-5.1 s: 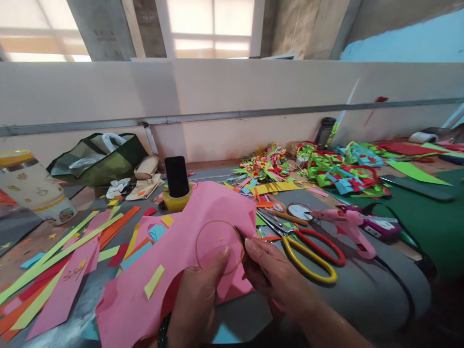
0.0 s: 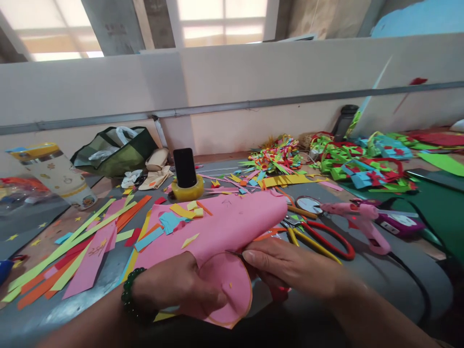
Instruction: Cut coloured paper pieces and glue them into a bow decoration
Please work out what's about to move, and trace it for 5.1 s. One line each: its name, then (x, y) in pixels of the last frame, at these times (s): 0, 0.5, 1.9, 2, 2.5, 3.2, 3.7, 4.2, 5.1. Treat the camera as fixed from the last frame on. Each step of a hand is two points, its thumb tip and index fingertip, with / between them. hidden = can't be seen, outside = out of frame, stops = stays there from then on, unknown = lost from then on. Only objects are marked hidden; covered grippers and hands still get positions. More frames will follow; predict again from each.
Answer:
large pink paper sheet: (215, 227) (223, 227) (199, 226) stops
small dark scissors: (244, 258) (243, 260) (264, 200) (252, 206) (225, 231) (216, 235) stops
pink paper circle with thin ring rim: (225, 287) (222, 292) (215, 213) (210, 220) (192, 229) (193, 242) (194, 246) (195, 252) (199, 260)
left hand: (224, 301)/(225, 289) (220, 307)/(218, 296) (210, 215)/(221, 213) (215, 220)/(220, 220) (197, 223)/(192, 228) (197, 230)/(202, 219) (200, 230)/(205, 218) (204, 232)/(212, 226) (211, 242)/(214, 242)
right hand: (242, 251)/(258, 277) (241, 254)/(249, 277) (232, 213)/(251, 215) (223, 216)/(242, 219) (224, 217)/(223, 242) (214, 223)/(224, 249) (215, 226)/(225, 248) (214, 230)/(225, 252) (213, 231)/(227, 255)

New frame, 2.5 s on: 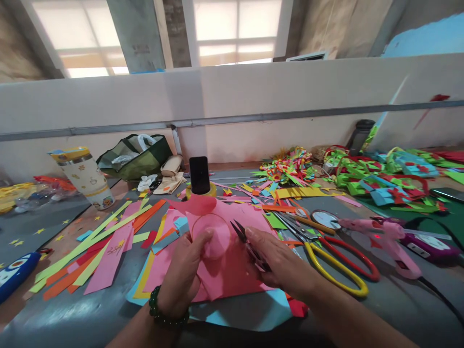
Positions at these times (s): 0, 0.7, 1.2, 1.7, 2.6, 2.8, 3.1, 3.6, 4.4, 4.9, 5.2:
small dark scissors: (245, 240) (236, 243) (237, 245) (237, 245) (235, 243) (234, 244) (245, 233) (238, 247) (239, 246) (240, 251) (240, 253)
pink paper circle with thin ring rim: (211, 236) (213, 248) (214, 253) (216, 259) (220, 267) (221, 270) (222, 262) (216, 258) (218, 263) (220, 269) (221, 273)
left hand: (217, 230)/(210, 234) (217, 237)/(221, 227) (221, 237)/(223, 226) (226, 240)/(231, 234) (232, 250)/(234, 250) (233, 254)/(231, 257) (235, 252)/(238, 250) (224, 242)/(229, 239) (229, 244)/(234, 242) (232, 248)/(239, 259) (235, 253)/(237, 263)
right hand: (245, 226)/(242, 251) (235, 232)/(243, 258) (236, 234)/(244, 257) (235, 238)/(245, 261) (234, 239)/(247, 265) (234, 240)/(247, 263) (228, 242)/(235, 252) (238, 234)/(243, 260) (239, 238)/(245, 265) (240, 243)/(243, 268) (241, 246)/(230, 261)

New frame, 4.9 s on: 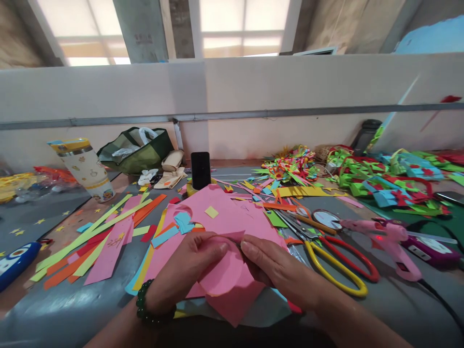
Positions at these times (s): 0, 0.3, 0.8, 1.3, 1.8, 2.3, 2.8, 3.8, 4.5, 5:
small dark scissors: (241, 248) (241, 250) (242, 252) (238, 252) (236, 255) (235, 257) (289, 215) (257, 259) (312, 241) (247, 195)
pink paper circle with thin ring rim: (220, 266) (222, 269) (222, 271) (223, 277) (224, 280) (226, 284) (200, 273) (215, 276) (160, 207) (209, 199)
left hand: (234, 245)/(240, 256) (236, 251)/(238, 260) (235, 247)/(237, 259) (238, 254)/(234, 267) (240, 263)/(241, 271) (240, 271)/(247, 278) (210, 244)/(205, 254) (211, 268)/(208, 269) (163, 210)/(156, 208) (210, 203)/(210, 200)
right hand: (242, 241)/(244, 265) (242, 244)/(230, 258) (244, 244)/(245, 267) (240, 247)/(249, 273) (241, 251)/(238, 269) (244, 261)/(236, 270) (278, 227)/(284, 214) (254, 263)/(254, 266) (294, 244)/(283, 232) (224, 204)/(230, 188)

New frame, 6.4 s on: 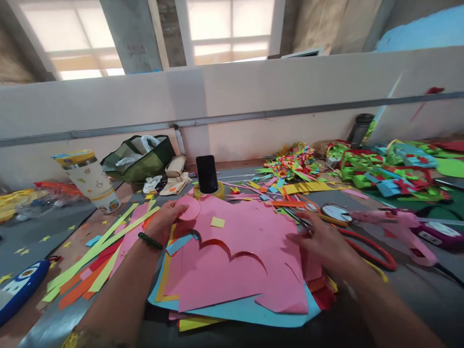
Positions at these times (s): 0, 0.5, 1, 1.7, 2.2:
large pink paper sheet: (250, 237) (292, 193) (261, 221) (208, 165) (225, 191)
small dark scissors: (303, 224) (363, 173) (313, 219) (317, 168) (262, 182)
pink paper circle with thin ring rim: (187, 208) (201, 224) (202, 253) stops
left hand: (192, 206)/(189, 206) (203, 222)/(201, 220) (193, 201)/(193, 209) (205, 172)/(202, 175) (205, 165)/(209, 169)
right hand: (288, 231)/(294, 216) (335, 173)/(343, 173) (292, 213)/(281, 205) (282, 170)/(282, 148) (247, 195)/(241, 181)

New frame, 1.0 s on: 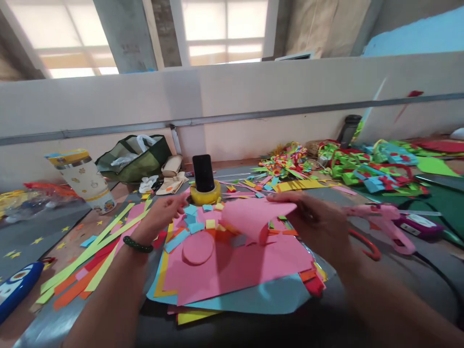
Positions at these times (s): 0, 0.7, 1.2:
large pink paper sheet: (255, 215) (206, 161) (222, 186)
small dark scissors: (303, 211) (305, 162) (256, 179)
left hand: (189, 198)/(189, 207) (201, 168)/(199, 172) (202, 162)/(205, 166)
right hand: (284, 207)/(273, 199) (274, 165)/(273, 144) (242, 191)/(237, 179)

